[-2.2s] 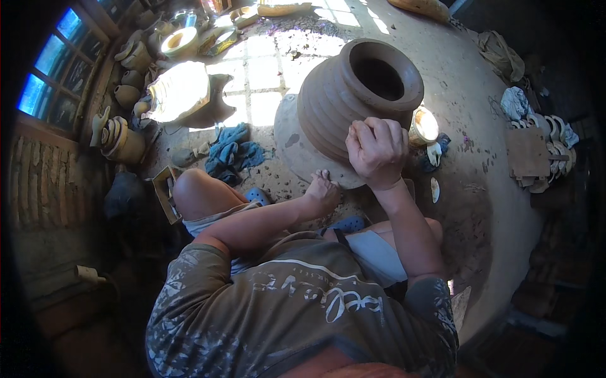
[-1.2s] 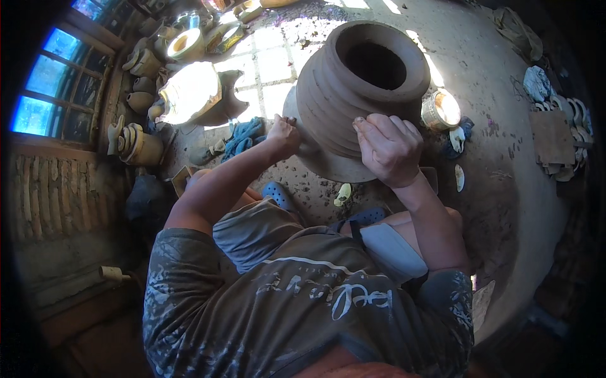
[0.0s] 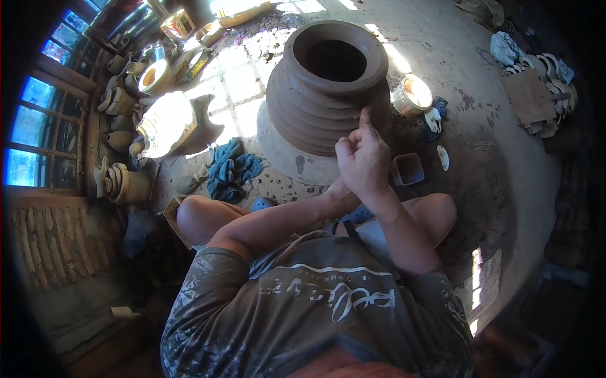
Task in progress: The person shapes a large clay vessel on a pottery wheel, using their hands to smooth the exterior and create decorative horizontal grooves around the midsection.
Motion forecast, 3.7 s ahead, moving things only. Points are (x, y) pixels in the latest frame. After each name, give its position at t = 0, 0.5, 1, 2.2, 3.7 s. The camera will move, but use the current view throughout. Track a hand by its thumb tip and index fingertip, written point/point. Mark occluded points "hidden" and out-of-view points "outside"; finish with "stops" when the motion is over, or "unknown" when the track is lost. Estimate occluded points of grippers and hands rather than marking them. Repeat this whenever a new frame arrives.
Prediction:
left hand: (365, 192)/(368, 185) (348, 203)/(346, 192) (288, 191)/(286, 180) (326, 176)/(333, 198) (319, 201)/(314, 183)
right hand: (346, 140)/(360, 109) (346, 124)/(344, 122) (340, 131)/(335, 126) (336, 199)/(331, 186) (351, 144)/(350, 136)

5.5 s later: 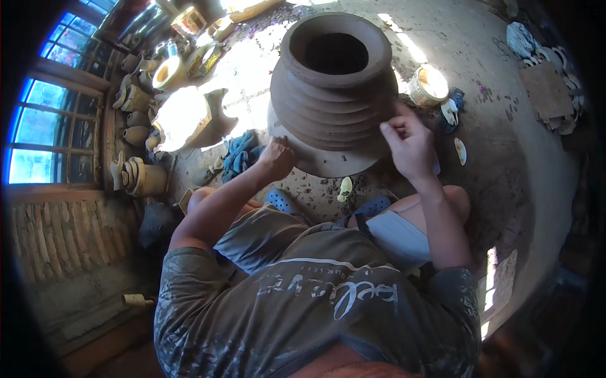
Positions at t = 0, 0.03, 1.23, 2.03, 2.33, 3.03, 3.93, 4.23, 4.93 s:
round pottery wheel: (326, 161) (324, 161) (324, 157) (324, 157) (324, 157) (315, 153) (324, 161) stops
left hand: (288, 162)/(285, 156) (291, 166)/(288, 161) (334, 165)/(340, 194) (345, 172)/(340, 186) (342, 172)/(326, 164) (338, 190)/(327, 172) (291, 157)/(292, 145) (281, 147)/(280, 144) (317, 188)/(311, 176)
right hand: (384, 124)/(392, 107) (380, 127)/(390, 104) (342, 195)/(342, 180) (348, 190)/(350, 179) (360, 173)/(362, 170) (340, 130)/(338, 125) (344, 134)/(338, 128) (357, 131)/(355, 130) (392, 97)/(389, 100)

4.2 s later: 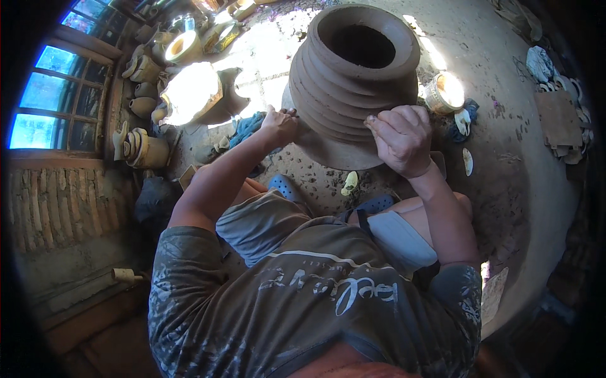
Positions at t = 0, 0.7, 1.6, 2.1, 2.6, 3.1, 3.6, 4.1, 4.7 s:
round pottery wheel: (336, 153) (336, 152) (335, 145) (326, 145) (337, 147) (337, 147) (337, 147) (337, 148) (325, 141)
left hand: (291, 133)/(290, 130) (324, 178)/(319, 165) (347, 175)/(336, 157) (360, 174)/(357, 162) (344, 151)/(350, 175) (344, 171)/(344, 191) (350, 177)/(346, 182) (338, 169)/(323, 151) (332, 173)/(325, 155)
right hand: (375, 126)/(374, 124) (413, 97)/(409, 100) (414, 97)/(418, 104) (365, 117)/(365, 125) (347, 187)/(353, 173) (350, 194)/(352, 186) (355, 186)/(356, 179) (384, 159)/(386, 152) (357, 129)/(354, 124)

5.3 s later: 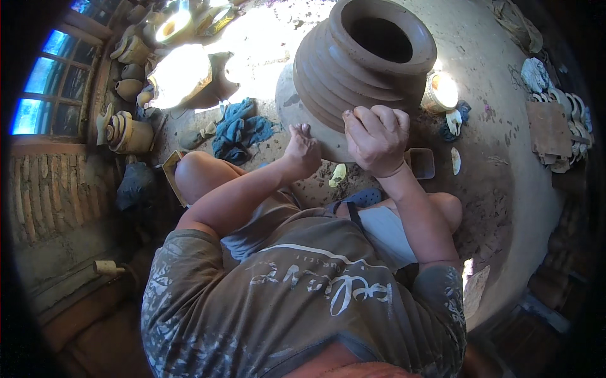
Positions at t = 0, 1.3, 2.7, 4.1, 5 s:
left hand: (312, 157)/(304, 138) (337, 183)/(331, 170) (276, 132)/(271, 124) (298, 162)/(290, 150) (329, 156)/(328, 178)
right hand: (352, 122)/(350, 116) (377, 133)/(394, 108) (398, 127)/(397, 120) (361, 144)/(372, 124) (335, 181)/(337, 172)

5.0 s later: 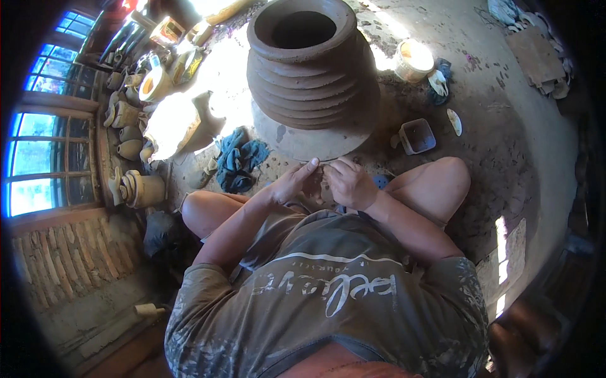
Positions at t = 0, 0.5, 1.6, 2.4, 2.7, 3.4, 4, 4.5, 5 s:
left hand: (313, 157)/(323, 179) (323, 162)/(328, 176) (318, 167)/(303, 152) (307, 161)/(297, 153) (280, 149)/(275, 139) (277, 152)/(270, 143) (347, 174)/(346, 163) (299, 160)/(285, 140) (310, 162)/(300, 150)
right hand: (327, 179)/(326, 170) (331, 176)/(330, 166) (337, 137)/(337, 129) (323, 127)/(317, 120) (324, 127)/(318, 124) (369, 109)/(372, 102) (330, 136)/(335, 109) (377, 78)/(374, 80) (371, 83)/(373, 87)

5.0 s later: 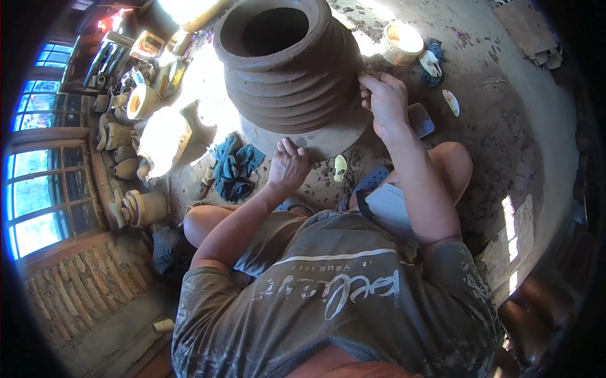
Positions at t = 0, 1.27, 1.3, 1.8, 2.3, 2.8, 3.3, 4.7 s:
left hand: (307, 162)/(294, 151) (308, 152)/(321, 177) (307, 153)/(320, 178) (318, 156)/(317, 164) (314, 168)/(299, 161) (304, 169)/(298, 158) (271, 158)/(268, 147) (266, 142)/(261, 141)
right hand: (359, 75)/(362, 80) (321, 178)/(318, 165) (321, 178)/(319, 166) (334, 171)/(336, 165) (351, 153)/(350, 149) (338, 144)/(333, 133) (452, 131)/(455, 130) (473, 157)/(476, 154)

